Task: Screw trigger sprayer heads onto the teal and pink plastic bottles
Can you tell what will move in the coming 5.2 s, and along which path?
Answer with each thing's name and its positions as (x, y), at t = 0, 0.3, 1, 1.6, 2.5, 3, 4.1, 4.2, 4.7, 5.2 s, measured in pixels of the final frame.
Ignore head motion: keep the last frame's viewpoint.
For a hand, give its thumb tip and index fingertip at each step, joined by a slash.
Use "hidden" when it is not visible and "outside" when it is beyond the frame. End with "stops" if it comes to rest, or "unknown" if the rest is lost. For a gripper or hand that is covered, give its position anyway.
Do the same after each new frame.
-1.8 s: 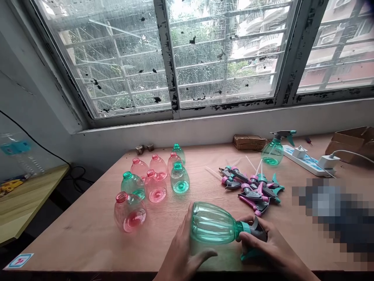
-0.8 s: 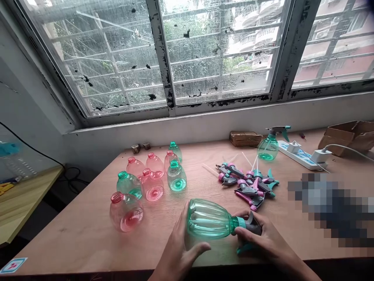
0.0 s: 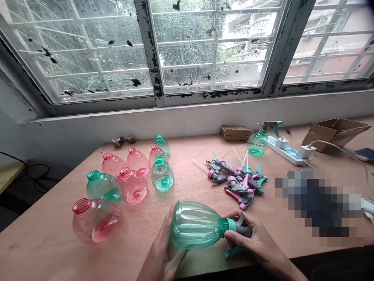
left hand: (188, 243)/(175, 205) (192, 249)/(176, 206) (191, 244)/(175, 203) (193, 246)/(175, 204) (192, 244)/(178, 205) (192, 243)/(178, 205) (191, 246)/(178, 209) (191, 246)/(178, 210) (188, 242)/(178, 215) (188, 241)/(178, 209)

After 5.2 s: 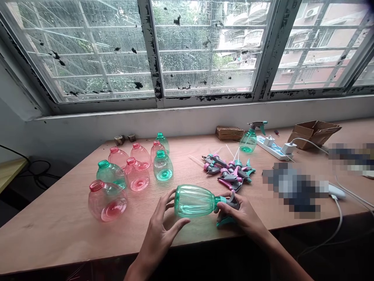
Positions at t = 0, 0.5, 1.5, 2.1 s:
teal plastic bottle: (195, 201) (195, 201) (195, 202) (193, 219)
grey and teal trigger sprayer head: (230, 205) (231, 205) (231, 206) (242, 225)
left hand: (185, 215)/(177, 190) (185, 215)/(176, 191) (181, 216)/(178, 196) (173, 235)/(172, 197)
right hand: (218, 204)/(219, 202) (218, 203)/(218, 201) (219, 205)/(219, 203) (222, 233)/(221, 219)

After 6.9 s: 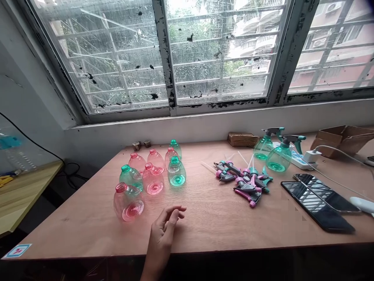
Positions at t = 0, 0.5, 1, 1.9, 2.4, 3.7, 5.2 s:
teal plastic bottle: (176, 172) (176, 172) (176, 172) (195, 198) (200, 198) (207, 209) (212, 212)
grey and teal trigger sprayer head: (262, 184) (262, 184) (262, 184) (286, 184) (283, 193) (244, 213) (248, 215)
left hand: (179, 211)/(185, 210) (178, 207)/(180, 203) (189, 165)/(180, 151) (194, 211)/(187, 188) (198, 211)/(195, 188) (207, 222)/(188, 186) (208, 223)/(191, 186)

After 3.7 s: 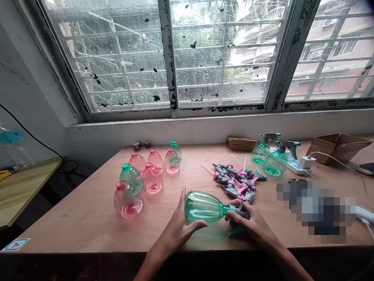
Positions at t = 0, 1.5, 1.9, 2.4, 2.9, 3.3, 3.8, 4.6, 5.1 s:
left hand: (204, 222)/(187, 186) (205, 223)/(190, 186) (204, 224)/(192, 188) (206, 224)/(195, 188) (207, 227)/(194, 189) (206, 226)/(193, 188) (205, 223)/(196, 192) (206, 226)/(190, 187) (206, 225)/(200, 194)

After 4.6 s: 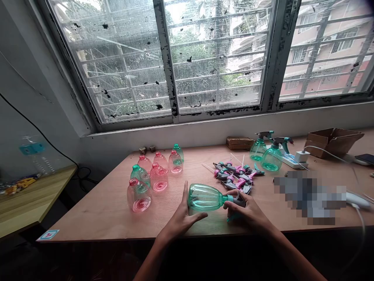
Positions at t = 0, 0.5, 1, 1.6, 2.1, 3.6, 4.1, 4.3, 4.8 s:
left hand: (206, 212)/(191, 181) (206, 211)/(200, 187) (206, 209)/(201, 188) (205, 210)/(194, 182) (206, 213)/(191, 181) (205, 209)/(200, 186) (205, 210)/(197, 184) (205, 211)/(191, 181) (205, 210)/(199, 186)

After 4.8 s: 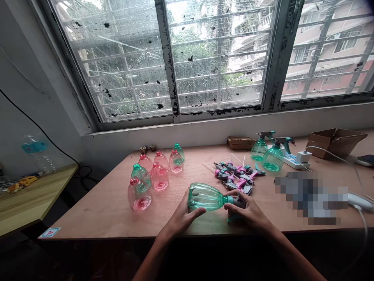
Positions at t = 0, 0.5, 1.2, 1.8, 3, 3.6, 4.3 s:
left hand: (206, 210)/(199, 185) (207, 211)/(201, 186) (208, 213)/(196, 182) (208, 214)/(192, 180) (207, 212)/(196, 182) (207, 211)/(200, 187) (207, 213)/(196, 182)

